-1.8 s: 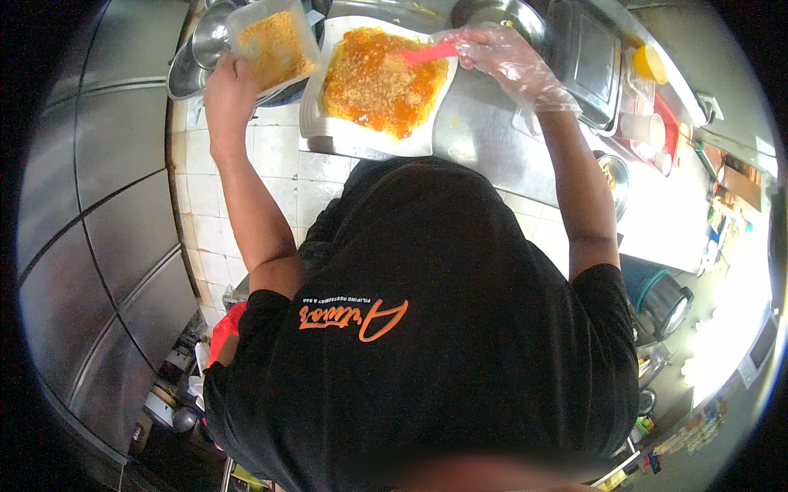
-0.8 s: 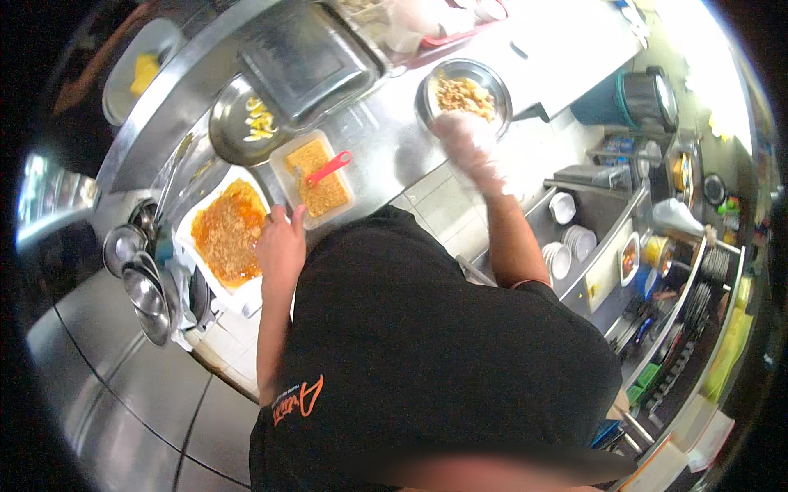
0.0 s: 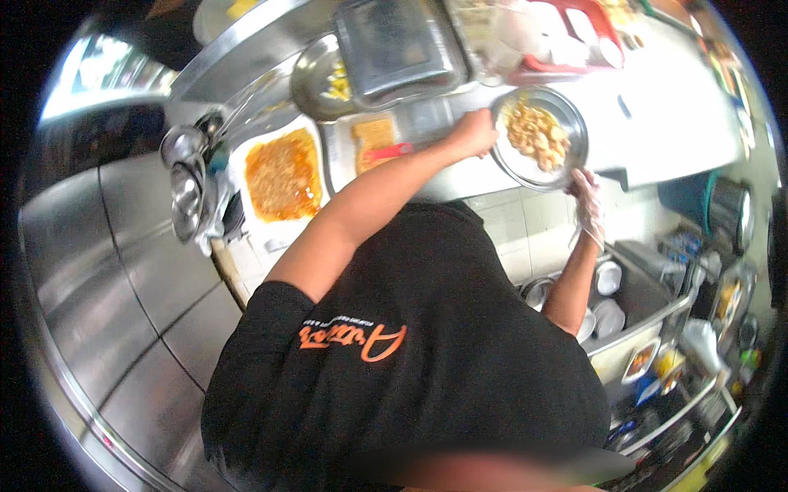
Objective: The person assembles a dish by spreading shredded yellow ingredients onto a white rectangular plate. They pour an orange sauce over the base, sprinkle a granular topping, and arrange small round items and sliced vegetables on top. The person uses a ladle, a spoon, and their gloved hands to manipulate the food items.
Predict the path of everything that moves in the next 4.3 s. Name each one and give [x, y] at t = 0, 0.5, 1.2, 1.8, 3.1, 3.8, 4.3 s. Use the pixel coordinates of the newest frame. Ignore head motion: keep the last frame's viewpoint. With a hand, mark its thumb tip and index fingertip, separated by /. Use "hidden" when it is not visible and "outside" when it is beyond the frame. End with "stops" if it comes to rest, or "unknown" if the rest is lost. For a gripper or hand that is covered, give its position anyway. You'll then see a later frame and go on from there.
round steel plate for shrimp and meat: [538, 138] [531, 136] [518, 145] [318, 157] [213, 193] [220, 169] [224, 165]
handful of cooked meat pieces: [531, 129] [522, 129] [497, 151] [301, 149] [204, 200] [211, 170] [216, 168]
left hand: [498, 135]/[487, 131] [493, 123]/[480, 115] [467, 141]/[463, 145] [273, 165]/[277, 164] [197, 219]/[202, 217] [197, 190]/[203, 188] [200, 187]/[204, 185]
right hand: [575, 171]/[570, 173] [563, 170]/[559, 164] [576, 152]/[577, 152] [360, 187]/[334, 173] [240, 156]/[243, 141] [227, 148]/[222, 139] [245, 138]/[235, 134]

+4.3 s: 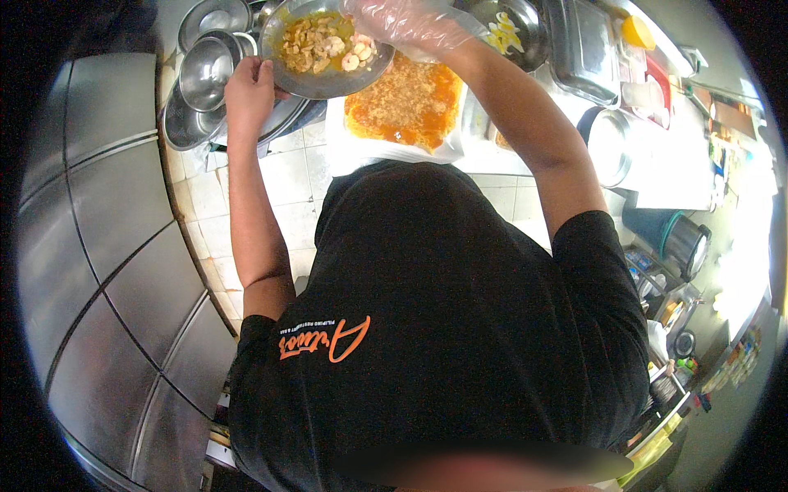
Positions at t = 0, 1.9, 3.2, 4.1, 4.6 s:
round steel plate for shrimp and meat: [326, 44] [299, 46] [309, 46] [302, 45] [313, 51]
small round shrimp: hidden [365, 21] [377, 88] stops
small round shrimp: hidden hidden hidden [381, 30] [428, 95]
handful of cooked meat pieces: [308, 44] [276, 50] [293, 46] [282, 47] [291, 51]
left hand: [270, 61]/[269, 63] [249, 69]/[250, 75] [260, 64]/[258, 68] [250, 69]/[249, 72] [257, 69]/[258, 72]
right hand: [377, 27]/[364, 16] [365, 28]/[361, 21] [354, 53]/[343, 42] [392, 42]/[386, 31] [431, 92]/[436, 87]

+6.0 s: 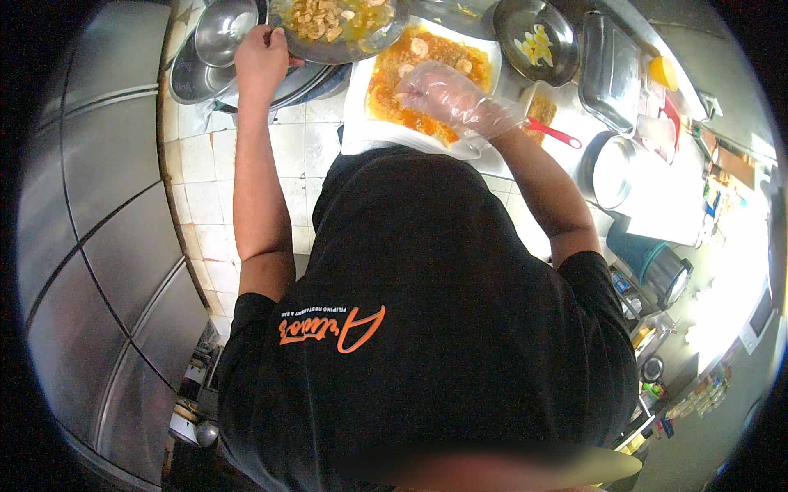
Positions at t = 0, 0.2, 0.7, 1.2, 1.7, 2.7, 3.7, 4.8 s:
round steel plate for shrimp and meat: [337, 16] [344, 14] [365, 11] [353, 14] [344, 21] [373, 12] [339, 17] [346, 16]
small round shrimp: hidden hidden [406, 6] [436, 5] [449, 117] stops
handful of cooked meat pieces: [316, 17] [321, 17] [345, 6] [331, 12] [318, 19] [352, 10] [316, 16] [324, 19]
left hand: [282, 26]/[282, 30] [286, 24]/[286, 29] [304, 17]/[301, 23] [293, 22]/[289, 26] [282, 30]/[282, 36] [311, 15]/[308, 19] [276, 29]/[277, 33] [283, 35]/[284, 39]
right hand: [406, 97]/[408, 88] [417, 100]/[412, 90] [420, 19]/outside [442, 17]/[436, 2] [455, 111]/[454, 100] outside [477, 34]/[477, 27] outside

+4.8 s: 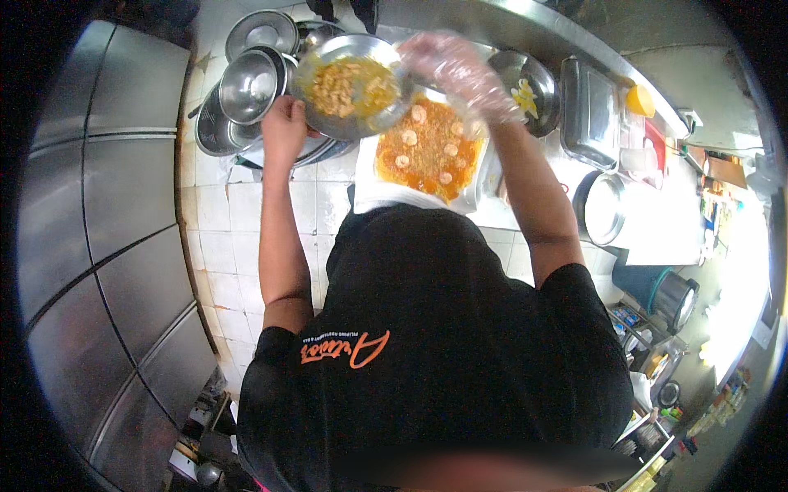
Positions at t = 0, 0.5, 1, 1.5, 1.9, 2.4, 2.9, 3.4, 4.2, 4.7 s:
round steel plate for shrimp and meat: [352, 86] [341, 84] [398, 76] [389, 80] [379, 78] [371, 79] [365, 83] [367, 84] [398, 81] [397, 73]
handful of cooked meat pieces: [334, 89] [321, 87] [382, 88] [426, 86] [447, 111] [457, 128] [442, 162] [424, 149] stops
left hand: [299, 103]/[299, 106] [289, 101]/[290, 102] [352, 87]/[350, 92] [343, 94]/[344, 101] [338, 94]/[338, 100] [325, 90]/[328, 97] [318, 92]/[323, 97] [321, 90]/[323, 97] [355, 78]/[353, 85] [348, 69]/[344, 78]
right hand: [407, 64]/[404, 62] [423, 76]/[418, 70] [390, 108]/[373, 82] [427, 95]/[417, 86] [450, 106]/[451, 99] [451, 129]/[455, 121] [440, 157]/[446, 158] [466, 146]/[469, 138] [427, 97]/[417, 77] [428, 103]/[418, 95]

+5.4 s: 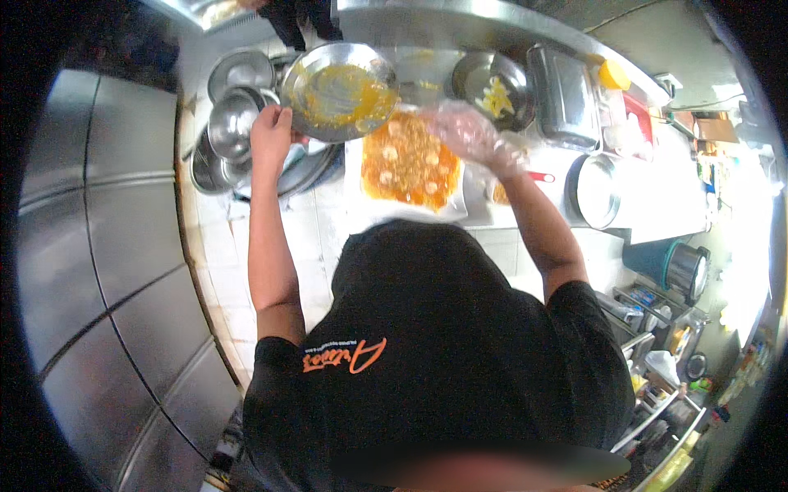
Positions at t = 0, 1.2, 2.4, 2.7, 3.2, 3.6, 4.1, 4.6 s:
boiled egg wedge: hidden hidden hidden hidden [489, 74] [406, 113] [400, 120] [400, 120]
left hand: [288, 106]/[293, 111] [297, 40]/[287, 38] [477, 77]/[480, 77] [481, 83]/[482, 81] [479, 77]/[474, 69] [396, 116]/[397, 109] [389, 107]/[391, 102] [451, 100]/[446, 91]
right hand: [434, 129]/[424, 114] [499, 160]/[502, 147] [499, 111]/[499, 111] [500, 107]/[501, 111] [498, 103]/[497, 103] [512, 109]/[518, 107] [512, 119]/[510, 113] [517, 131]/[517, 127]

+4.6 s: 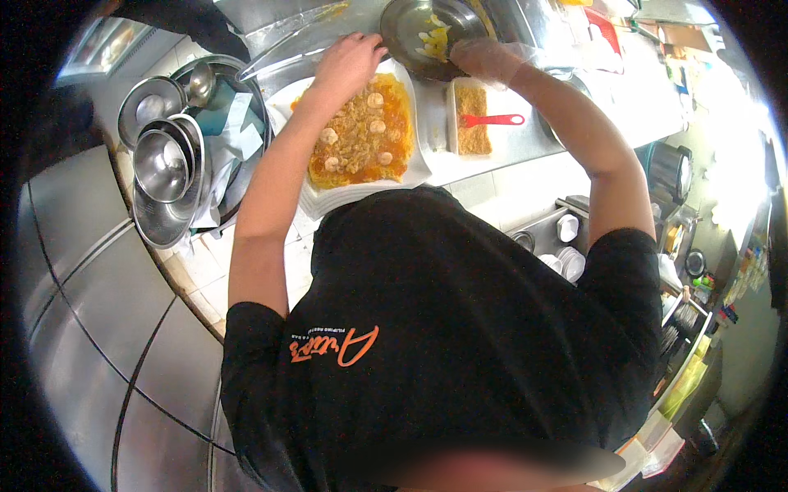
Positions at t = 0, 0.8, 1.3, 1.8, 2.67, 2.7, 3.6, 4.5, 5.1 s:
boiled egg wedge: [445, 57] [410, 58] [369, 87] stops
boiled egg wedge: hidden hidden hidden [416, 37] [384, 47] [379, 48] [331, 114] stops
boiled egg wedge: hidden hidden hidden hidden [415, 47] [413, 46] [422, 67] [365, 107] [371, 107]
left hand: [381, 52]/[372, 43] [341, 59]/[341, 52] [351, 77]/[351, 70] [402, 42]/[408, 37] [376, 47]/[373, 40] [372, 49]/[368, 42] [325, 117]/[317, 112] [329, 113]/[326, 106] [393, 47]/[394, 38]
right hand: [466, 64]/[464, 59] [421, 60]/[410, 55] [421, 69]/[413, 60] [442, 52]/[441, 44] [432, 49]/[421, 38] [432, 48]/[421, 39] [426, 74]/[423, 62] [382, 108]/[374, 102] [449, 52]/[444, 44]

